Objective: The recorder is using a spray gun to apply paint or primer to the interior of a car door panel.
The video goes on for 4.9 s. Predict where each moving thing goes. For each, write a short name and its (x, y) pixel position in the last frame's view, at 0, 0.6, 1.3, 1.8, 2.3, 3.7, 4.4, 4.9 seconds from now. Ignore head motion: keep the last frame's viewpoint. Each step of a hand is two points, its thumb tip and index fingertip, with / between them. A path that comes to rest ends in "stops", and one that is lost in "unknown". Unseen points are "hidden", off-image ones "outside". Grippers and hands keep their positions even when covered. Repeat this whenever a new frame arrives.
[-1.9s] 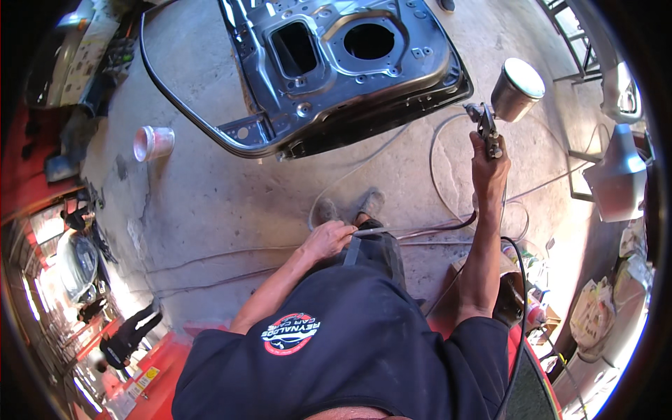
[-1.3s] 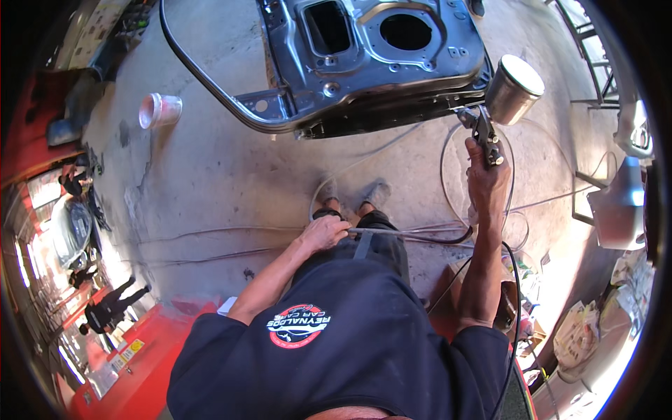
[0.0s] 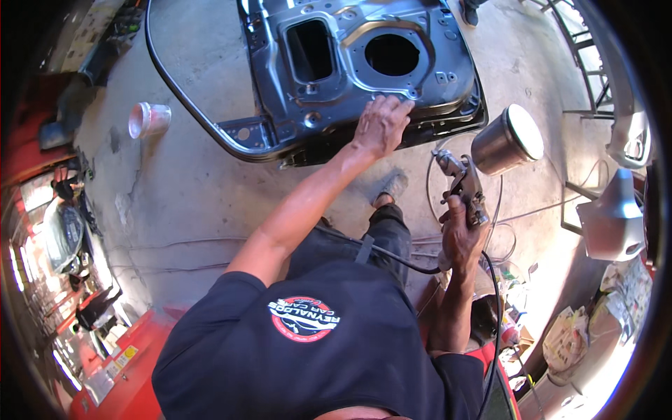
metal spray gun with paint cup: (476, 168) (508, 157) (494, 146) (509, 138) (531, 132) (536, 136) (532, 142) (538, 124)
black air hose: (397, 257) (456, 230) (448, 224) (460, 233) (486, 222) (489, 205) (486, 205) (486, 182)
left hand: (406, 119)/(411, 108) (415, 100)/(417, 94) (404, 103)/(400, 103) (441, 221)/(443, 213) (419, 257)/(423, 243) (412, 228)/(411, 219) stops
right hand: (451, 194)/(452, 194) (491, 185)/(488, 184) (478, 175)/(477, 176) (494, 165)/(492, 167) (520, 152)/(516, 158) (523, 151)/(521, 157) (520, 154)/(518, 162) (525, 132)/(520, 138)

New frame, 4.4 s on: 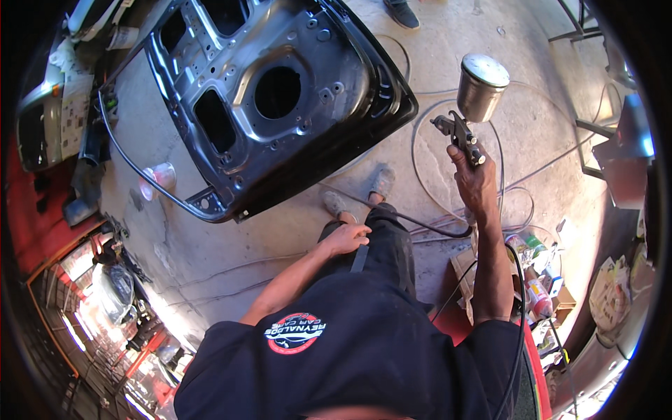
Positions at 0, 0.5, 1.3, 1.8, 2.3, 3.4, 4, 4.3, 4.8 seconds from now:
metal spray gun with paint cup: (469, 120) (471, 92) (465, 140) (420, 179) (347, 203) (356, 206) (280, 218) (255, 221) (262, 238)
black air hose: (415, 222) (407, 196) (397, 246) (371, 269) (370, 289) (357, 282) (343, 281) (329, 283) (308, 295)
left hand: (367, 242)/(369, 232) (369, 243)/(370, 233) (397, 276)/(413, 258) (373, 264)/(379, 246) (384, 286)/(399, 280) (342, 271)/(341, 264) (340, 277)/(337, 274) (333, 280)/(330, 277) (307, 285)/(305, 280)
right hand: (450, 146)/(459, 150) (449, 114)/(452, 120) (437, 165)/(448, 165) (397, 203)/(410, 208) (335, 232)/(344, 226) (340, 230)/(352, 227) (283, 246)/(293, 237) (263, 247)/(274, 239) (260, 258)/(271, 253)

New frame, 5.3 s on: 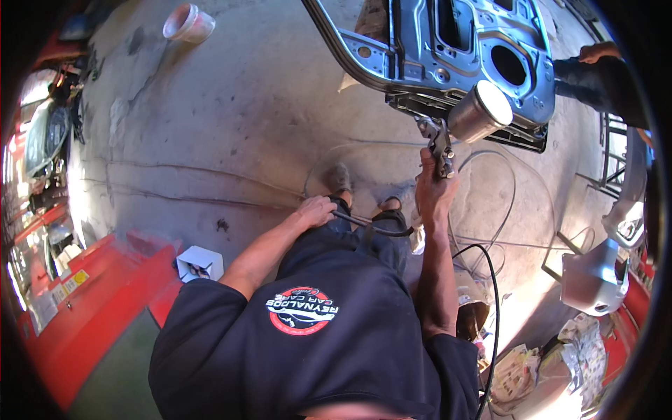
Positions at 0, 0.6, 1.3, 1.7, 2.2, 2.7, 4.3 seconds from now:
metal spray gun with paint cup: (455, 135) (537, 162) (575, 176) (597, 186) (585, 170) (594, 151) (584, 148)
black air hose: (376, 228) (434, 234) (485, 229) (496, 231) (518, 228) (544, 214) (553, 217)
left hand: (334, 219)/(334, 211) (379, 221)/(377, 216) (434, 222)/(426, 215) (403, 208)/(400, 201) (430, 202)/(423, 197) (470, 235)/(463, 231) (493, 234)/(488, 231)
right hand: (425, 152)/(431, 158) (512, 167)/(513, 175) (559, 177)/(557, 179) (584, 189)/(574, 192) (577, 186)/(574, 188) (589, 170)/(586, 169) (583, 169)/(582, 167)

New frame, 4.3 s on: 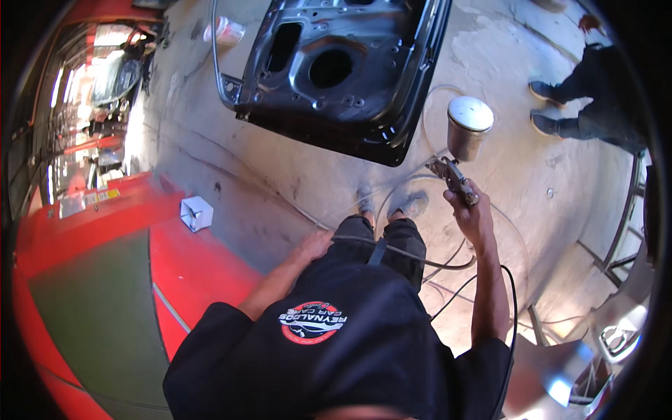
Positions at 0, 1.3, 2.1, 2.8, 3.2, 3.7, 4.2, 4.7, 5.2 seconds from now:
metal spray gun with paint cup: (459, 159) (417, 146) (438, 107) (447, 66) (347, 35) (260, 16) (257, 24) (244, 58) (250, 26)
black air hose: (400, 252) (387, 250) (403, 231) (382, 221) (319, 194) (279, 152) (282, 143) (271, 163) (269, 147)
left hand: (332, 243)/(329, 239) (329, 248)/(328, 242) (337, 242)/(333, 238) (322, 224)/(318, 220) (284, 200)/(287, 195) (264, 189)/(268, 186) (272, 188)/(273, 185) (266, 185)/(268, 184) (264, 183)/(266, 181)
right hand: (444, 191)/(453, 190) (402, 174)/(412, 175) (423, 143)/(436, 143) (425, 88)/(430, 94) (333, 53)/(343, 68) (256, 35)/(270, 38) (252, 44)/(267, 39) (237, 85)/(253, 78) (245, 50)/(260, 45)

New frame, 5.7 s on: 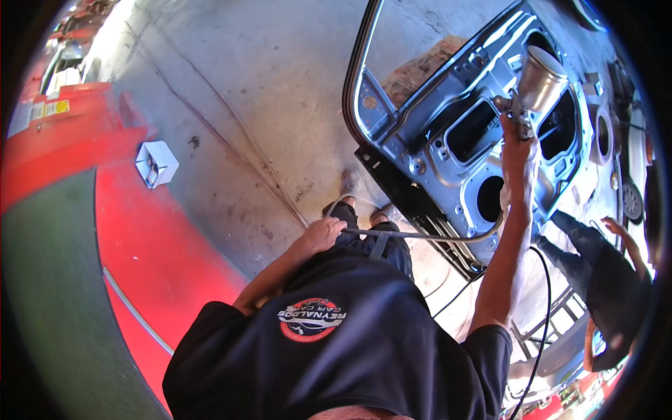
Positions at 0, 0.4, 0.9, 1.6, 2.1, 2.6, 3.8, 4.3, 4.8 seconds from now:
metal spray gun with paint cup: (530, 107) (498, 138) (453, 180) (473, 229) (490, 288) (501, 314) (429, 154) (385, 164) (361, 129)
black air hose: (419, 235) (405, 255) (378, 269) (367, 282) (378, 301) (387, 306) (301, 200) (286, 202) (258, 145)
left hand: (340, 233)/(341, 230) (333, 227)/(334, 225) (321, 225)/(323, 224) (315, 224)/(318, 224) (327, 230)/(331, 230) (340, 234)/(345, 232) (269, 160)/(269, 157) (272, 143)/(273, 141) (258, 99)/(261, 97)
right hand: (504, 117)/(507, 112) (471, 162)/(479, 168) (423, 210)/(440, 204) (440, 246)/(445, 245) (462, 294)/(462, 294) (480, 314)/(474, 315) (384, 156)/(393, 169) (350, 165)/(358, 173) (322, 121)/(327, 130)

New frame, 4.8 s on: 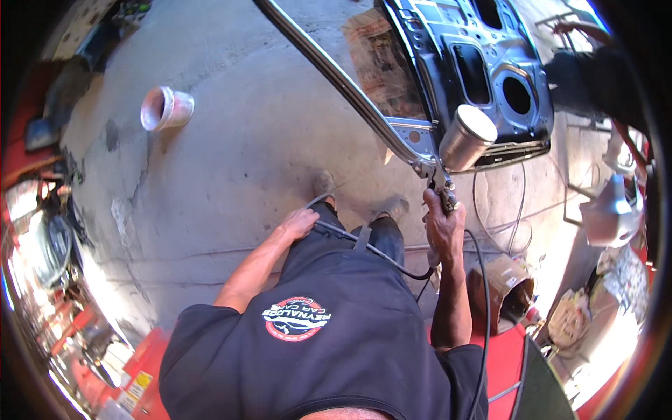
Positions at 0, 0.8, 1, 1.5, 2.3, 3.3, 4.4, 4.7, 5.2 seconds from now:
metal spray gun with paint cup: (453, 167) (482, 207) (481, 207) (444, 208) (434, 204) (454, 194) (463, 183) (469, 170) (455, 152)
black air hose: (379, 252) (379, 240) (382, 238) (344, 238) (326, 234) (347, 248) (314, 183) (317, 169) (303, 160)
left hand: (313, 224)/(313, 220) (315, 208)/(314, 202) (316, 208)/(315, 202) (291, 199)/(293, 194) (276, 190)/(277, 187) (296, 205)/(297, 201) (276, 138)/(280, 136) (276, 131)/(279, 129) (271, 126)/(275, 124)
right hand: (428, 192)/(430, 192) (455, 212)/(457, 220) (456, 211)/(460, 220) (414, 214)/(421, 221) (402, 210)/(406, 214) (427, 206)/(426, 215) (438, 168)/(436, 185) (442, 153)/(444, 172) (432, 141)/(421, 156)

